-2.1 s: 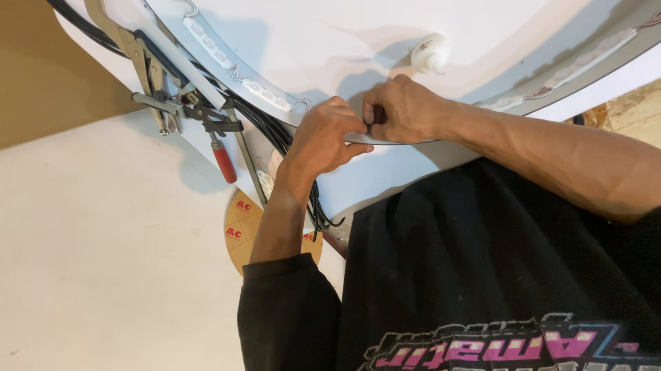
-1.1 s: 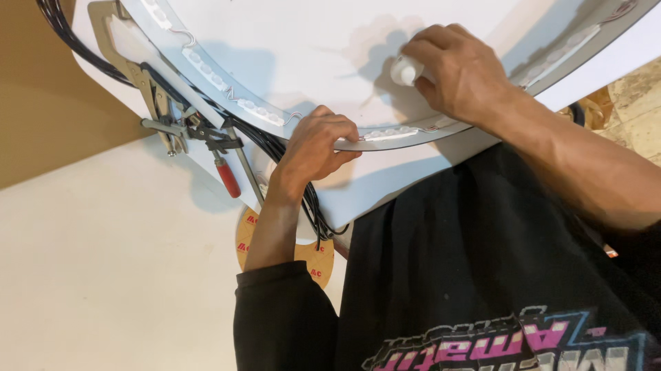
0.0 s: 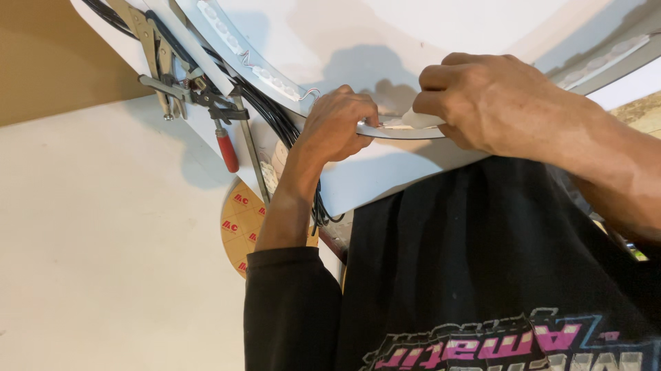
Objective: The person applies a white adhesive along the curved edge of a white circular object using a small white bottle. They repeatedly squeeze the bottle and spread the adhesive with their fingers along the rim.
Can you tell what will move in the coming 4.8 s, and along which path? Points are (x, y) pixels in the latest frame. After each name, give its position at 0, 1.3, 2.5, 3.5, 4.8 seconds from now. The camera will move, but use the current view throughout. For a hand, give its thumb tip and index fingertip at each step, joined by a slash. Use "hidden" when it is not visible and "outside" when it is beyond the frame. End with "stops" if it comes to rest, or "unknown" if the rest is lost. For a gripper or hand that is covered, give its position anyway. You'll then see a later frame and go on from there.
small white glue bottle: (421, 116) (381, 62) stops
left hand: (362, 135)/(373, 130) (364, 137)/(372, 129) (375, 135)/(373, 126) (377, 138)/(376, 128) (375, 136)/(378, 109)
right hand: (438, 115)/(438, 114) (380, 74)/(377, 50) (412, 143)/(387, 129) (412, 142)/(391, 127) (415, 142)/(384, 125)

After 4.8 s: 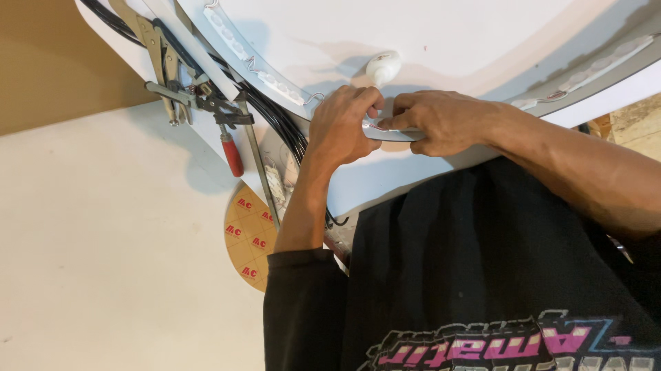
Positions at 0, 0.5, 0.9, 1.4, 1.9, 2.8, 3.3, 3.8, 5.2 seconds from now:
large white round light box with LED-lined rim: (418, 48) (418, 48) (418, 48) (416, 48) (415, 46) (415, 48) (418, 32) stops
left hand: (375, 139)/(378, 112) (375, 138)/(377, 111) (375, 137)/(376, 110) (374, 135)/(376, 104) (316, 118)/(307, 97) (385, 131)/(371, 119) (390, 138)/(374, 116) (379, 116)/(376, 116) (365, 138)/(367, 126)
right hand: (414, 145)/(383, 128) (411, 146)/(384, 130) (410, 145)/(383, 129) (407, 150)/(383, 124) (413, 148)/(378, 129) (424, 151)/(413, 123) (386, 106)/(389, 107) (390, 110)/(388, 109) (380, 128)/(372, 130)

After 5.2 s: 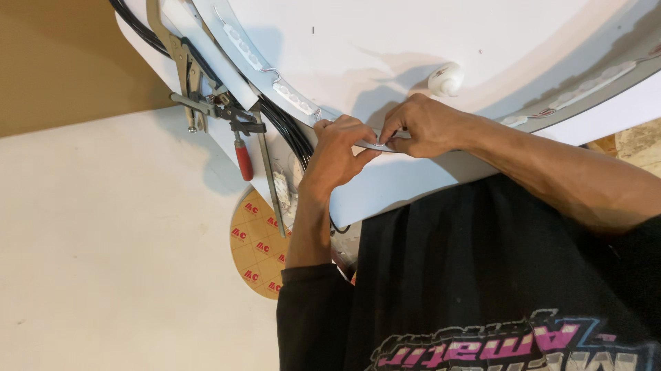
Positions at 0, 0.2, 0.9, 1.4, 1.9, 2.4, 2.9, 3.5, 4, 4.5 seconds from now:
left hand: (375, 152)/(376, 142) (375, 154)/(376, 145) (379, 153)/(380, 146) (379, 151)/(380, 145) (378, 152)/(376, 132) (377, 150)/(372, 124) (375, 151)/(375, 126) (379, 151)/(379, 136) (377, 150)/(381, 141) (377, 151)/(381, 144)
right hand: (388, 144)/(381, 145) (391, 142)/(382, 147) (387, 141)/(384, 135) (383, 136)/(385, 137) (382, 134)/(384, 133) (374, 138)/(375, 128) (382, 138)/(380, 123) (385, 138)/(386, 124) (387, 140)/(389, 135) (422, 145)/(426, 133)

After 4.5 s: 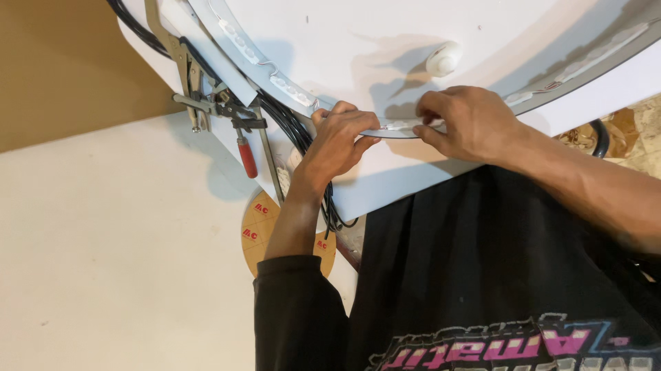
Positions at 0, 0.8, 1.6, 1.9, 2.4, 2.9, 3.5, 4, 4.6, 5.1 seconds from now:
small white glue bottle: (443, 60) (440, 113) (417, 116) (418, 117) (453, 52) (382, 73) (390, 61) stops
right hand: (421, 133)/(425, 120) (447, 134)/(438, 106) (437, 104)/(432, 114) (438, 106)/(436, 118) (453, 84)/(438, 57) (395, 81)/(386, 57) (409, 157)/(395, 130) (410, 143)/(387, 129) (404, 147)/(391, 129) (405, 150)/(389, 132)

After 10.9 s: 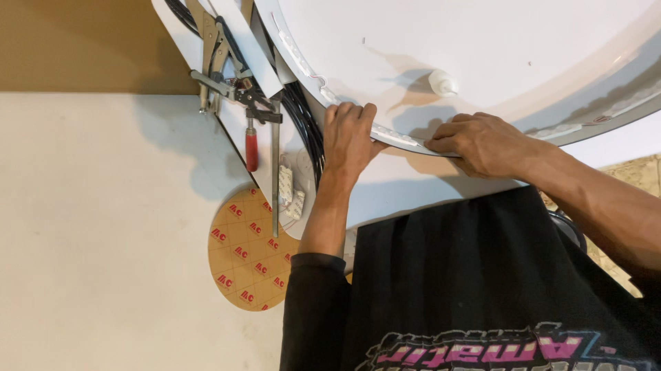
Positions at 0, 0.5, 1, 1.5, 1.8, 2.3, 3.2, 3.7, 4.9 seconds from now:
large white round light box with LED-lined rim: (460, 60) (472, 70) stops
left hand: (383, 141)/(370, 123) (398, 156)/(402, 127) (397, 150)/(396, 140) (398, 155)/(395, 146) (397, 155)/(394, 148) (400, 151)/(393, 146) (394, 146)/(396, 142) (396, 151)/(397, 134) (395, 154)/(392, 138)
right hand: (452, 159)/(434, 148) (404, 147)/(406, 140) (401, 137)/(413, 141) (409, 145)/(406, 148) (421, 149)/(407, 147) (404, 144)/(398, 129) (399, 137)/(405, 131) (413, 141)/(406, 136) (401, 144)/(403, 126)

